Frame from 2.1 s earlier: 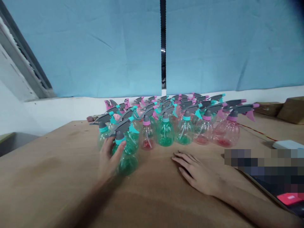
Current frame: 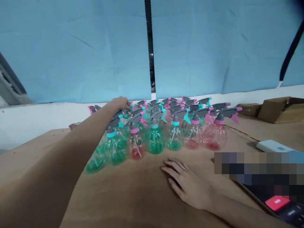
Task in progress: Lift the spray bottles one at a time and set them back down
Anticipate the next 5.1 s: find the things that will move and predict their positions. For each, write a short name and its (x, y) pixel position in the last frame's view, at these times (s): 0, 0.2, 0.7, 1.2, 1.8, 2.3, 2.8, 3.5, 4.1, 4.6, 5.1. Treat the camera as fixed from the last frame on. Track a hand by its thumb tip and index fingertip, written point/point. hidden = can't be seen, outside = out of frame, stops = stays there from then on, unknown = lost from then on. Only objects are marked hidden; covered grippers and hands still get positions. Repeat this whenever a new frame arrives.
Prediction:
pink spray bottle: hidden hidden hidden hidden hidden hidden (137, 113) (138, 101) (154, 154) (160, 162) (158, 166)
left hand: (130, 110)/(129, 107) (129, 109)/(129, 105) (164, 190)/(164, 167) (163, 190)/(162, 167) (163, 190)/(162, 166) (163, 188)/(162, 182) (137, 106)/(143, 105) (138, 86)/(134, 83) (148, 121)/(145, 125) (160, 128)/(159, 129) (157, 144)/(165, 136)
right hand: (172, 180)/(162, 169) (172, 180)/(161, 169) (169, 184)/(161, 168) (169, 183)/(161, 168) (170, 183)/(161, 168) (170, 183)/(162, 169) (170, 183)/(161, 169) (169, 181)/(160, 168) (173, 175)/(166, 162) (171, 198)/(167, 156) (168, 186)/(164, 159)

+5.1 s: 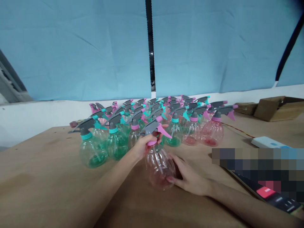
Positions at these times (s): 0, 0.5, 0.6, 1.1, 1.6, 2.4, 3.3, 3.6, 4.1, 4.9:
pink spray bottle: (159, 159) (160, 160) (160, 162) (159, 161) (159, 160) (158, 158) (151, 161) (141, 159) (136, 146) (138, 133)
left hand: (158, 139)/(165, 131) (159, 141)/(169, 137) (161, 143)/(166, 143) (158, 143)/(163, 140) (159, 141)/(164, 138) (157, 139)/(162, 138) (158, 147)/(161, 138) (145, 149)/(143, 142) (136, 137)/(133, 135) (138, 126)/(136, 122)

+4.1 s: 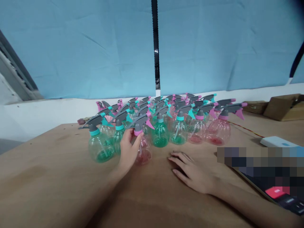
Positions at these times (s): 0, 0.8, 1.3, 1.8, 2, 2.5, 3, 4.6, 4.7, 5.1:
pink spray bottle: (142, 142) (144, 130) stops
left hand: (142, 134)/(139, 132) (143, 123)/(141, 119) (152, 149)/(157, 139) (167, 174)/(165, 156) (167, 174)/(166, 157) (166, 174)/(166, 158) (165, 173)/(166, 159) (168, 99)/(168, 97) (167, 99)/(167, 97) (162, 96)/(163, 94)

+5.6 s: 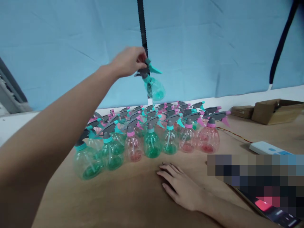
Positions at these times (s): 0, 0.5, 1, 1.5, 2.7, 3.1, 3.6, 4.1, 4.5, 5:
green spray bottle: (153, 83) (151, 156) (153, 162) (155, 163) (153, 168) (153, 169) (153, 170) (154, 171) (153, 171) (149, 169)
left hand: (145, 69)/(147, 65) (137, 127)/(135, 127) (140, 132)/(140, 132) (126, 142)/(145, 135) (150, 151)/(149, 146) (151, 152)/(151, 146) (151, 152)/(149, 147) (153, 154)/(156, 144) (152, 154)/(155, 147) (159, 158)/(162, 156)
right hand: (166, 185)/(157, 175) (171, 180)/(165, 167) (170, 181)/(164, 162) (170, 180)/(164, 165) (171, 185)/(160, 175) (171, 186)/(160, 176) (171, 186)/(160, 175) (172, 186)/(159, 175) (171, 185)/(159, 174) (169, 184)/(161, 176)

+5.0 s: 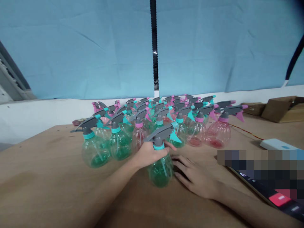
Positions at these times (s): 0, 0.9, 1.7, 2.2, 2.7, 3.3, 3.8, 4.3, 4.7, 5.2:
green spray bottle: (160, 159) (162, 137) (162, 132) (162, 131) stops
left hand: (171, 149)/(174, 147) (162, 151)/(169, 136) (162, 147)/(166, 130) (162, 146)/(166, 130) (162, 170)/(167, 152) (165, 182)/(163, 162) (165, 182)/(164, 162) (162, 170)/(165, 166) (176, 91)/(177, 91) (178, 100)/(180, 99)
right hand: (177, 175)/(169, 166) (177, 171)/(171, 160) (177, 171)/(171, 161) (177, 171)/(171, 161) (177, 171)/(171, 161) (175, 174)/(167, 162) stops

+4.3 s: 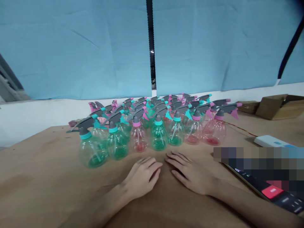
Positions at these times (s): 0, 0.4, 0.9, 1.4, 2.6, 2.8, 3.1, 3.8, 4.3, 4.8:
pink spray bottle: hidden hidden (173, 104) (171, 91) (161, 152) (163, 152) (164, 151) (163, 154) stops
left hand: (159, 169)/(163, 164) (172, 90)/(174, 91) (175, 99)/(177, 98) (172, 77)/(172, 75) (148, 124)/(149, 123) (152, 129)/(150, 119) (154, 131)/(153, 122) (160, 139)/(167, 131) (162, 141)/(163, 142) (162, 139)/(168, 135)
right hand: (172, 172)/(165, 161) (172, 170)/(164, 160) (171, 170)/(163, 159) (171, 169)/(164, 160) (174, 167)/(167, 153) (174, 165)/(168, 151) (174, 166)/(167, 153) (174, 170)/(167, 154) stops

